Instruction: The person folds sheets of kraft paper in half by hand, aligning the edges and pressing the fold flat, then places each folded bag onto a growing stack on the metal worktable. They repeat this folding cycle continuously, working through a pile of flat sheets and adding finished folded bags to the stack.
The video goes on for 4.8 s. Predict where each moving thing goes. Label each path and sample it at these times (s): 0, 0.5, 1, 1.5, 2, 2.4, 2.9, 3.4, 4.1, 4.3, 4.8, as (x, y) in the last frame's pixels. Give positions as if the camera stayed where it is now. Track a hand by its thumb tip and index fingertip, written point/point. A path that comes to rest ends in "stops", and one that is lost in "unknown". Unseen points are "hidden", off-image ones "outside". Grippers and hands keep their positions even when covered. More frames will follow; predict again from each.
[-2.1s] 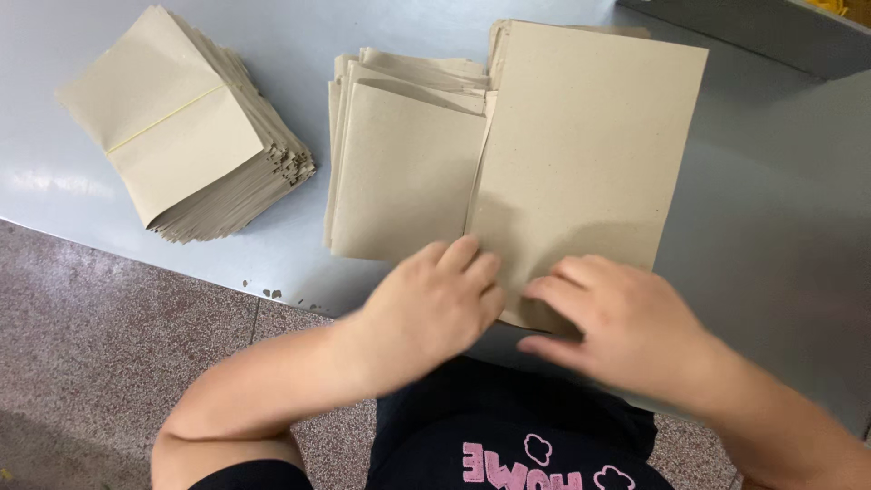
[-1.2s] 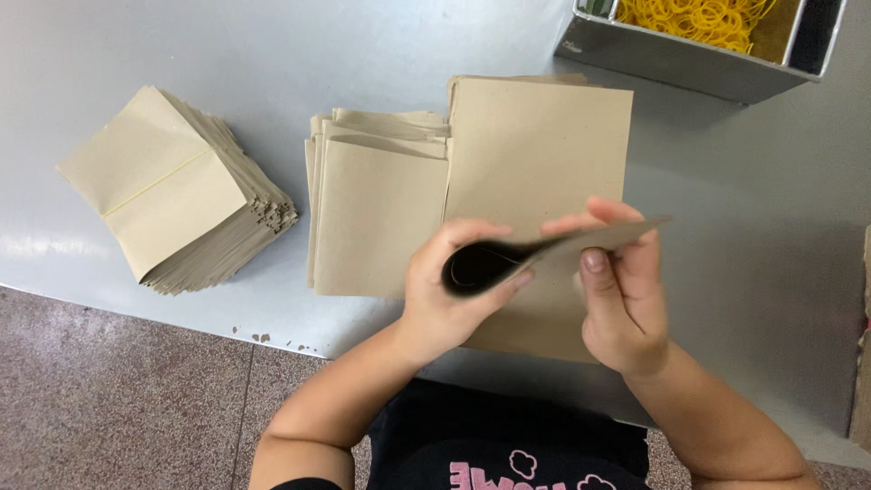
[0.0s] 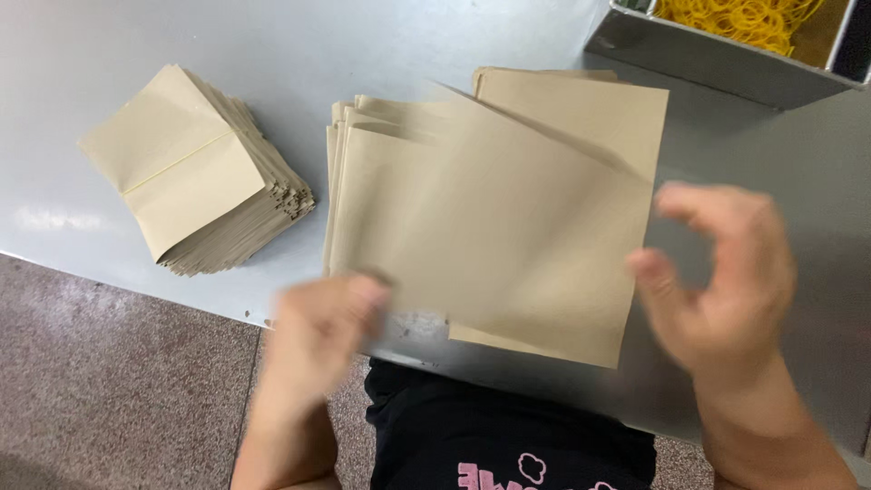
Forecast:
kraft paper sheet: (497, 225) (400, 206) (400, 206) (400, 206) (400, 206) (400, 206) (400, 206) hidden hidden hidden hidden
kraft paper sheet: (578, 157) (578, 157) (569, 203) (568, 263) (561, 290) (561, 377) (527, 325) (406, 214) (396, 210) stops
kraft paper sheet: hidden hidden hidden (558, 196) (558, 196) (558, 196) (558, 196) (558, 196) (561, 207) (561, 205) (512, 242)
left hand: (386, 294)/(393, 310) (389, 277)/(347, 238) (487, 341)/(485, 326) (528, 310)/(534, 270) (497, 294)/(496, 266) (568, 385)/(518, 384) (473, 325)/(484, 287) (405, 283)/(353, 176) (476, 359)/(500, 314) (478, 342)/(483, 317) (508, 364)/(469, 203)
right hand: (607, 266)/(637, 234) (528, 362)/(530, 324) (535, 350)/(531, 329) (661, 277)/(673, 243) (632, 278)/(629, 251) (593, 305)/(615, 310) (556, 316)/(592, 288) (516, 363)/(528, 325) (519, 363)/(529, 324) (519, 357)/(529, 323) (626, 355)/(619, 344)

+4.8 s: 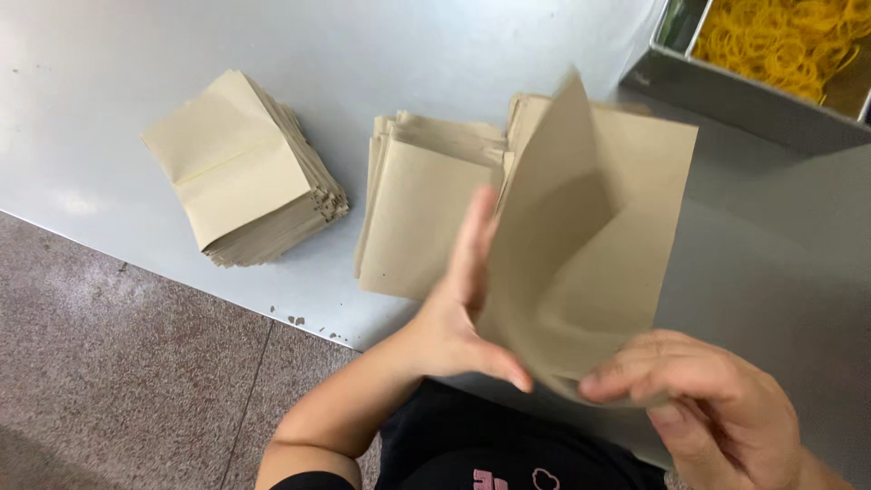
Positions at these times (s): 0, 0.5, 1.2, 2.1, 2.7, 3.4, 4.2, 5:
kraft paper sheet: (551, 259) (604, 276) (641, 340) (430, 216) (424, 214) (424, 214) (424, 214) hidden
kraft paper sheet: (640, 225) (640, 225) (640, 225) (640, 225) (596, 231) (611, 277) (746, 343) (433, 218)
left hand: (528, 382)/(500, 221) (566, 293)/(554, 255) (531, 415)/(470, 408) (412, 239)/(359, 176) (497, 347)/(499, 331) (562, 297)/(566, 257) (517, 451)/(481, 435) (442, 279)/(424, 214)
right hand: (646, 384)/(640, 371) (645, 277)/(632, 254) (737, 274)/(742, 290) (543, 381)/(552, 351) (547, 374)/(543, 348) (654, 287)/(665, 246) (727, 308)/(755, 311) (515, 382)/(528, 354)

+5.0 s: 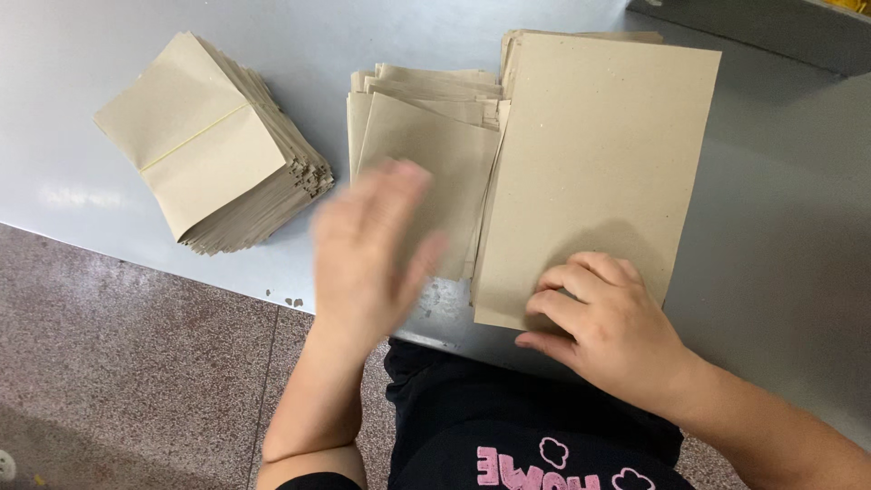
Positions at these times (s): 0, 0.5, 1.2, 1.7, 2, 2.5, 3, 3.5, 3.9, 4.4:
kraft paper sheet: (596, 184) (600, 181) (573, 175) (603, 234) (590, 265) (694, 315) (419, 181) (429, 172) stops
kraft paper sheet: hidden hidden (596, 186) (596, 186) (596, 186) (596, 186) (596, 186) (596, 186) (602, 182) (542, 219)
left hand: (441, 246)/(415, 179) (494, 339)/(502, 298) (547, 321)/(526, 176) (565, 260)/(529, 198) (531, 276)/(539, 257) (520, 363)/(529, 326) (374, 192)/(312, 125) (443, 247)/(403, 174) (504, 327)/(503, 304) (518, 319)/(485, 154)
right hand: (525, 345)/(536, 316) (535, 346)/(539, 314) (686, 315)/(685, 297) (649, 233)/(632, 205) (668, 262)/(672, 221) (740, 256)/(760, 254) (535, 342)/(545, 292) (539, 337)/(536, 299) (543, 331)/(537, 296) (612, 337)/(610, 321)

